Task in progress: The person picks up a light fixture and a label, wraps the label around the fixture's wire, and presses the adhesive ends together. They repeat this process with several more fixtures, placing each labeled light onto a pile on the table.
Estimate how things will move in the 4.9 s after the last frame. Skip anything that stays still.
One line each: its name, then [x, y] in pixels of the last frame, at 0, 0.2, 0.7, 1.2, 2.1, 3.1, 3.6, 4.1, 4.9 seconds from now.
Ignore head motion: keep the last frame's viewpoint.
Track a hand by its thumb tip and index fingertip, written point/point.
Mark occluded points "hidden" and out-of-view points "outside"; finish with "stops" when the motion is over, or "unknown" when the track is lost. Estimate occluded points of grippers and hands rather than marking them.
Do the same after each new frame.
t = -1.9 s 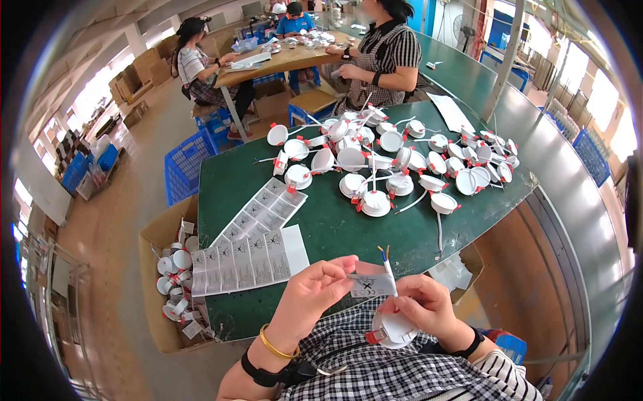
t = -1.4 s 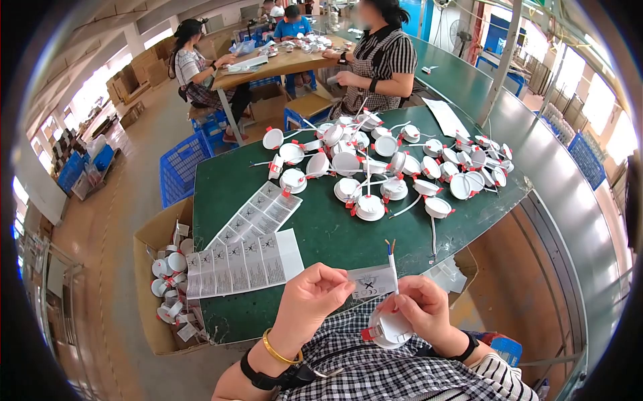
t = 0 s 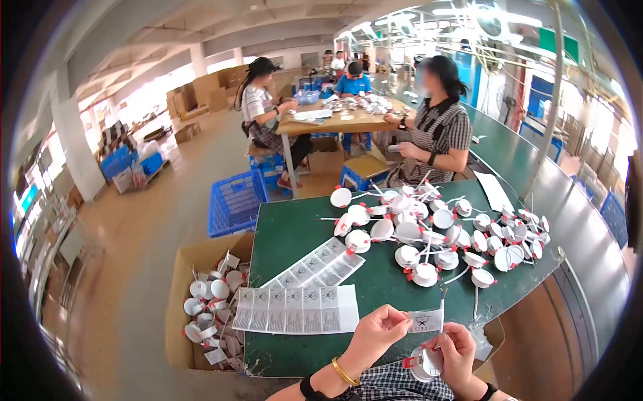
white round downlight with red clips: [425, 364] [435, 364] [440, 363] [443, 361] [451, 356] [446, 353] [443, 360] [446, 366] [452, 366]
silver printed adhesive label: [425, 322] [436, 321] [442, 321] [442, 321] [451, 319] [448, 313] [442, 324] [437, 337] [446, 331]
left hand: [409, 324]/[405, 323] [423, 323]/[418, 322] [428, 323]/[424, 321] [429, 322]/[425, 320] [438, 321]/[434, 319] [434, 313]/[421, 308] [446, 327]/[440, 322] [450, 331]/[446, 327] [439, 336]/[435, 335]
right hand: [443, 336]/[442, 328] [450, 337]/[450, 329] [455, 339]/[456, 330] [455, 337]/[455, 330] [464, 329]/[461, 326] [462, 323]/[458, 321] [451, 333]/[450, 330] [450, 340]/[448, 336] [456, 340]/[456, 338]

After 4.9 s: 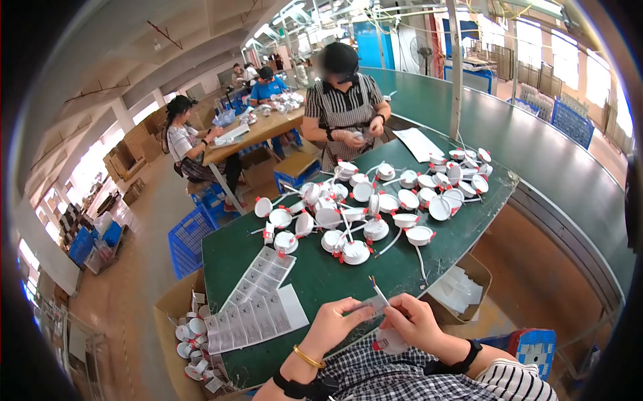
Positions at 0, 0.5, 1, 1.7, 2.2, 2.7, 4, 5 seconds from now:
white round downlight with red clips: [392, 339] [391, 342] [270, 343] hidden hidden hidden hidden hidden
white round downlight with red clips: [285, 243] [285, 243] [285, 243] [285, 243] [285, 243] [285, 243] [286, 244] [357, 313]
silver printed adhesive label: [374, 306] [370, 311] [235, 343] hidden hidden hidden hidden hidden
left hand: [368, 313]/[367, 311] [362, 321]/[362, 321] [260, 348]/[262, 325] [229, 361]/[239, 362] [260, 350]/[266, 351] [261, 350]/[266, 350] [260, 353]/[265, 353] [363, 321]/[353, 308]
right hand: [386, 313]/[386, 310] [389, 311]/[389, 314] [346, 314]/[342, 298] [356, 311]/[355, 307] [360, 304]/[365, 303] [361, 304]/[365, 303] [290, 230]/[288, 232] [339, 300]/[329, 290]

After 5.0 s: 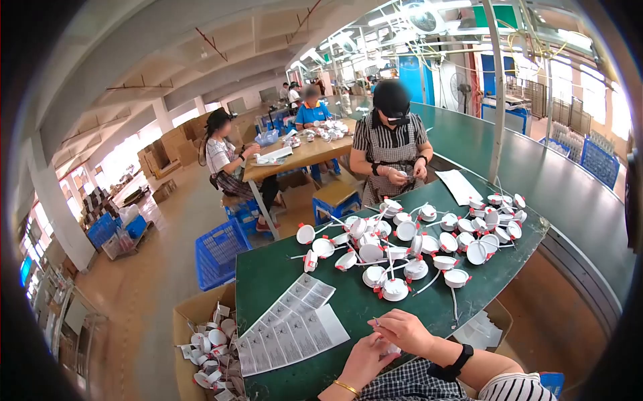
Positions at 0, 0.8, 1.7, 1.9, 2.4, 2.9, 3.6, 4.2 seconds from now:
silver printed adhesive label: [316, 331] [316, 331] hidden hidden hidden hidden [284, 344] [318, 361]
left hand: [396, 355]/[387, 341] [396, 352]/[391, 335] [306, 313]/[304, 315] [308, 315]/[307, 316] [309, 324]/[308, 321] [309, 316]/[307, 314] [294, 345]/[289, 343] [291, 359]/[293, 357]
right hand: [379, 334]/[372, 324] [382, 323]/[380, 303] [323, 331]/[321, 321] [325, 333]/[321, 319] [326, 333]/[320, 320] [322, 331]/[321, 324] [329, 329]/[329, 323] [356, 324]/[333, 336]

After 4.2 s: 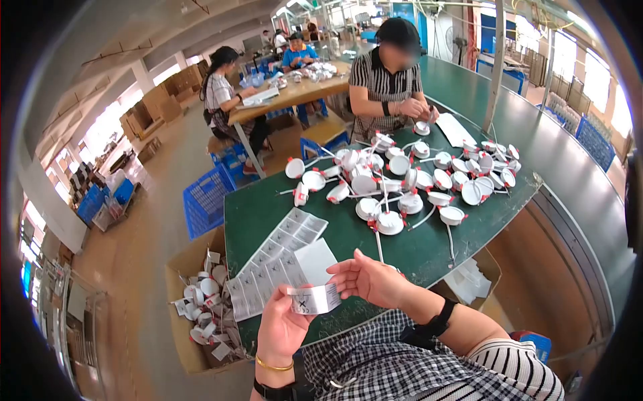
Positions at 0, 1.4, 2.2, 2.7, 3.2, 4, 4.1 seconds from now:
white round downlight with red clips: hidden [381, 282] [388, 339] [389, 339] [389, 339] [387, 336] [386, 334]
silver printed adhesive label: [314, 299] [356, 291] [371, 294] [371, 294] [371, 294] [370, 291] [371, 288]
left hand: [287, 297]/[288, 294] [346, 305]/[344, 296] [363, 299]/[356, 292] stops
right hand: [354, 255]/[330, 270] [380, 264]/[379, 261] [379, 314]/[378, 313] [380, 314]/[380, 313] [380, 314]/[380, 313] [382, 312]/[388, 303] [382, 313]/[388, 302]

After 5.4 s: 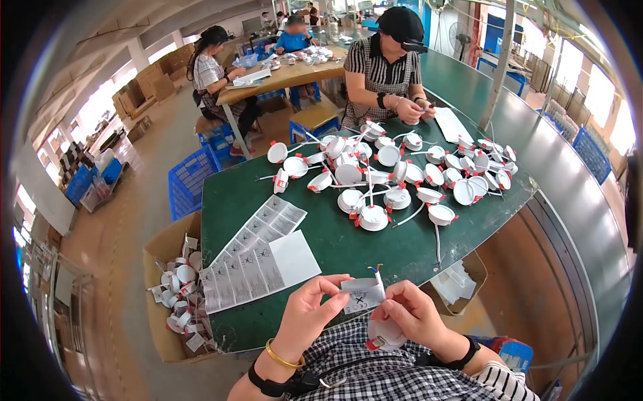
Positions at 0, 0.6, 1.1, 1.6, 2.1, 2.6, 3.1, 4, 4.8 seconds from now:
white round downlight with red clips: [387, 331] [388, 331] [384, 321] [383, 320] [381, 318] [385, 315] [391, 317] [397, 319] [294, 278]
silver printed adhesive label: [362, 295] [370, 292] [369, 286] [367, 281] [366, 278] [373, 272] [371, 278] [370, 289] [270, 270]
left hand: [346, 298]/[343, 298] [350, 291]/[346, 293] [351, 286]/[347, 287] [351, 283]/[346, 282] [353, 277]/[346, 279] [343, 270]/[337, 256] [358, 274]/[358, 266] [378, 282]/[371, 283] [264, 268]/[263, 271]
right hand: [387, 304]/[385, 302] [391, 302]/[388, 301] [389, 292]/[388, 292] [387, 288]/[387, 288] [387, 286]/[386, 286] [393, 280]/[392, 282] [393, 283]/[391, 284] [386, 291]/[387, 290] [343, 243]/[339, 232]

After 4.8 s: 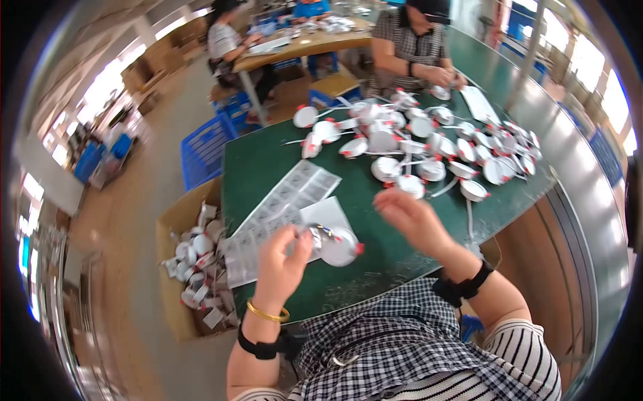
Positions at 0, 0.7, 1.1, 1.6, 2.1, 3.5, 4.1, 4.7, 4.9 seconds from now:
white round downlight with red clips: [409, 187] [391, 221] [401, 247] [401, 243] [401, 243] [401, 243] [401, 243] [406, 266] [400, 268]
silver printed adhesive label: [301, 237] [301, 237] [301, 237] [301, 237] hidden [360, 270] [411, 264] [389, 237] [385, 234]
left hand: [307, 235]/[304, 239] [288, 234]/[287, 225] [405, 259]/[405, 241] [358, 230]/[356, 229] [290, 213]/[289, 212] [336, 282]/[332, 262] [395, 290]/[393, 277] [382, 259]/[378, 240] [378, 256]/[376, 240]
right hand: [389, 211]/[384, 198] [399, 186]/[394, 186] [399, 227]/[399, 219] [410, 208]/[417, 181] [318, 238]/[309, 219] [394, 272]/[387, 253] [433, 253]/[425, 233] [407, 246]/[400, 238] [399, 253]/[394, 243]

